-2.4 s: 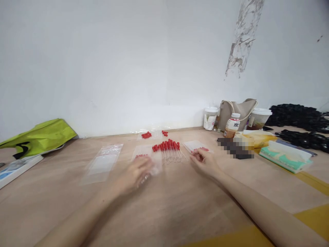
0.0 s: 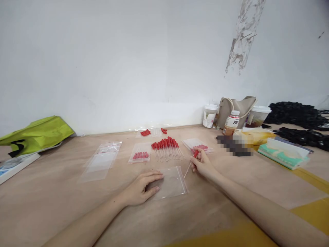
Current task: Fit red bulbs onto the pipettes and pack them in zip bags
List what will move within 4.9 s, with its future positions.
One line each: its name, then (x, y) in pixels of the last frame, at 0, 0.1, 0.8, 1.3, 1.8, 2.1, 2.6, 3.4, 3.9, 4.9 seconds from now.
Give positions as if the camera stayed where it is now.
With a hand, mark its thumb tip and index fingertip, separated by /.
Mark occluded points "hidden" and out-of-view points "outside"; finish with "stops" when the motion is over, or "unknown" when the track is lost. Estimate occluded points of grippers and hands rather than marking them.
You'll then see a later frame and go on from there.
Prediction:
clear zip bag: (167, 183) (168, 183) (168, 182) (169, 179) (168, 178) (168, 178) (172, 177) stops
pipette with red bulb: (191, 163) (190, 166) (189, 168) (180, 177) (174, 177) stops
pipette with red bulb: hidden hidden hidden hidden hidden hidden hidden (181, 149) (184, 149) (186, 169)
right hand: (190, 157)/(193, 150) (189, 159)/(192, 151) (191, 159)/(194, 155) (191, 179)/(190, 175) (185, 178)/(186, 172) (185, 177)/(184, 175) (187, 152)/(186, 151) (181, 146)/(180, 149) (182, 145)/(182, 147) (192, 168)/(194, 164)

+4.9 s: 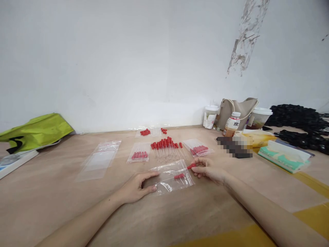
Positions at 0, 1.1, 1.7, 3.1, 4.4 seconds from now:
pipette with red bulb: (185, 169) (171, 175) stops
pipette with red bulb: hidden (183, 151) (191, 148) (169, 171) (169, 171)
left hand: (156, 188)/(160, 173) (155, 188)/(164, 183) (156, 188)/(165, 180) (156, 188)/(164, 177) (155, 187)/(164, 176)
right hand: (191, 169)/(193, 165) (185, 148)/(184, 150) (191, 144)/(191, 134) (186, 166)/(186, 167) (196, 155)/(201, 150)

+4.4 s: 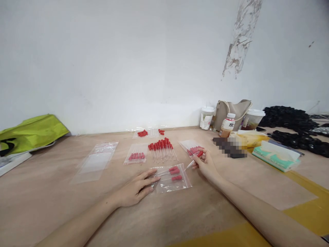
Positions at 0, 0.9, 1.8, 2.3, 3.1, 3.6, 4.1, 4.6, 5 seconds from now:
pipette with red bulb: (193, 162) (179, 174) (168, 177) (168, 177) (168, 177) (168, 177) hidden hidden hidden
pipette with red bulb: hidden hidden hidden (170, 150) (193, 166) (184, 176) (182, 179) (174, 180) (170, 181)
right hand: (193, 156)/(198, 151) (187, 176)/(187, 171) (177, 151)/(178, 150) (167, 146)/(167, 148) (192, 160)/(196, 153) (194, 167)/(195, 168) (191, 182)/(190, 177) (186, 174)/(186, 176) (181, 175)/(186, 175)

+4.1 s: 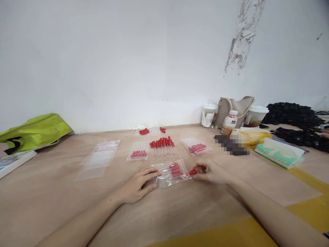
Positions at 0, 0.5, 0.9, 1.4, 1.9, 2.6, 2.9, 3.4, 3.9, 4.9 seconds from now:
clear zip bag: (170, 174) (170, 174) (170, 174) (171, 175) (173, 177) (177, 177) (182, 173) (187, 158) (189, 147) (189, 146)
clear zip bag: hidden hidden hidden hidden hidden hidden hidden (103, 153) (101, 154) (162, 180)
pipette with red bulb: (184, 176) (176, 176) (172, 177) (171, 180) hidden hidden hidden hidden hidden hidden
right hand: (193, 178)/(192, 173) (188, 170)/(188, 172) (183, 172)/(188, 172) (186, 167)/(189, 170) (180, 172)/(189, 176) (190, 164)/(194, 167) (194, 160)/(199, 161) unknown

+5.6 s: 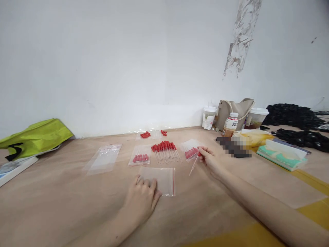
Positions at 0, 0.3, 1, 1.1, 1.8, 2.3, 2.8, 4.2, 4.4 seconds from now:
clear zip bag: (157, 181) (160, 182) (164, 179) (164, 179) (164, 178) (163, 178) (167, 178) (170, 179) (170, 179)
pipette with red bulb: (195, 163) (186, 169) (188, 163) (189, 163) (171, 176) (164, 178) (166, 180) (169, 181) (169, 181)
pipette with red bulb: hidden hidden hidden hidden hidden hidden hidden (190, 149) (195, 160)
left hand: (162, 189)/(157, 182) (156, 190)/(162, 175) (159, 190)/(163, 175) unknown
right hand: (198, 148)/(199, 149) (196, 157)/(197, 159) (197, 156)/(198, 156) (198, 155)/(200, 156) (183, 175)/(183, 173) (175, 175)/(176, 173) (181, 174)/(176, 171) (192, 136)/(192, 138) (202, 147)/(204, 149)

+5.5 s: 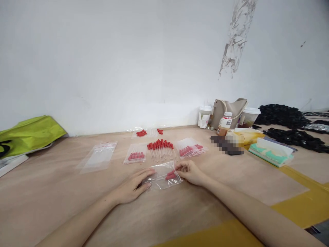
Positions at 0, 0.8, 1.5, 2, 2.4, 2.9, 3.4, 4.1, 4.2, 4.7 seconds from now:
pipette with red bulb: hidden (172, 150) (181, 164) (168, 171) (165, 176) stops
pipette with red bulb: hidden hidden hidden hidden hidden hidden hidden (186, 160) (188, 161) (175, 169)
right hand: (175, 172)/(176, 173) (170, 152)/(169, 144) (184, 158)/(186, 156) (175, 170)/(177, 165) (179, 166)/(177, 166) (172, 147)/(171, 145) unknown

